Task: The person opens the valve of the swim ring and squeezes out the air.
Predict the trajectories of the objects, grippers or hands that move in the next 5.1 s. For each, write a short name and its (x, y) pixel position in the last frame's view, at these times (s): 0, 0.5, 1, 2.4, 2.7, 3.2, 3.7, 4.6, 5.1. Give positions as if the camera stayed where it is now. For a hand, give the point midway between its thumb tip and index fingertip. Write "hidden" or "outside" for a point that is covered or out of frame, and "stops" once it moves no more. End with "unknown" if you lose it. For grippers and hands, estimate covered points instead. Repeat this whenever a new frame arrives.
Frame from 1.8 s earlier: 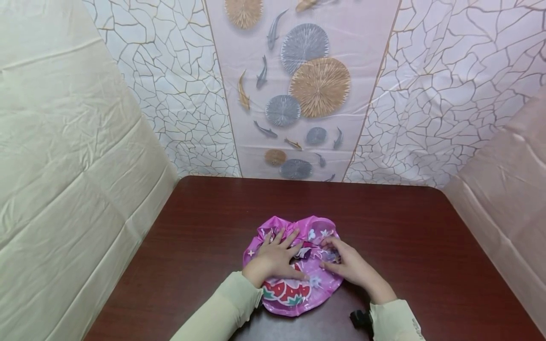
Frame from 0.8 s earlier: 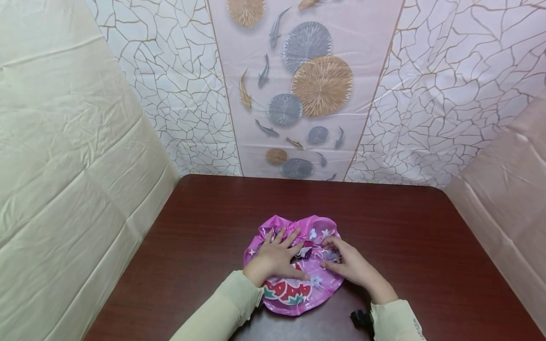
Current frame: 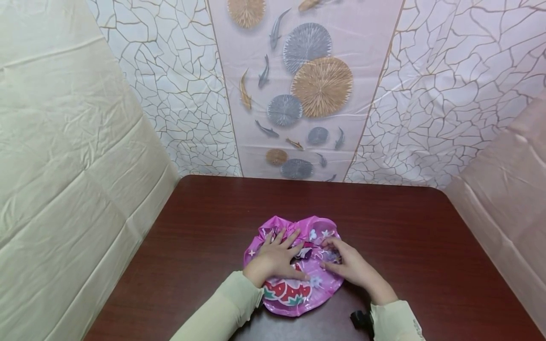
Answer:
right hand: (327, 253) (327, 253) (327, 253) (340, 226) (339, 225) (339, 229) (343, 230) (347, 230) (350, 231)

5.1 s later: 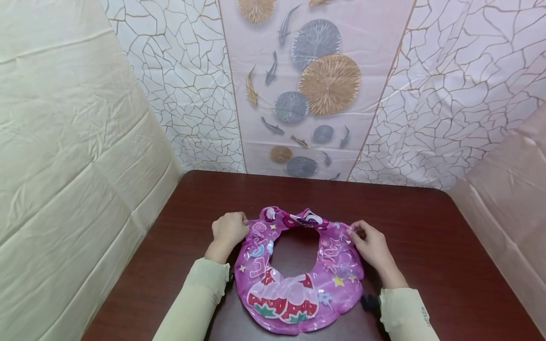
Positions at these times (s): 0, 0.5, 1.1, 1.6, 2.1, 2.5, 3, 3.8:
left hand: (253, 222) (245, 226) (266, 212) (270, 215) (267, 214) (263, 213) (252, 212) (251, 219)

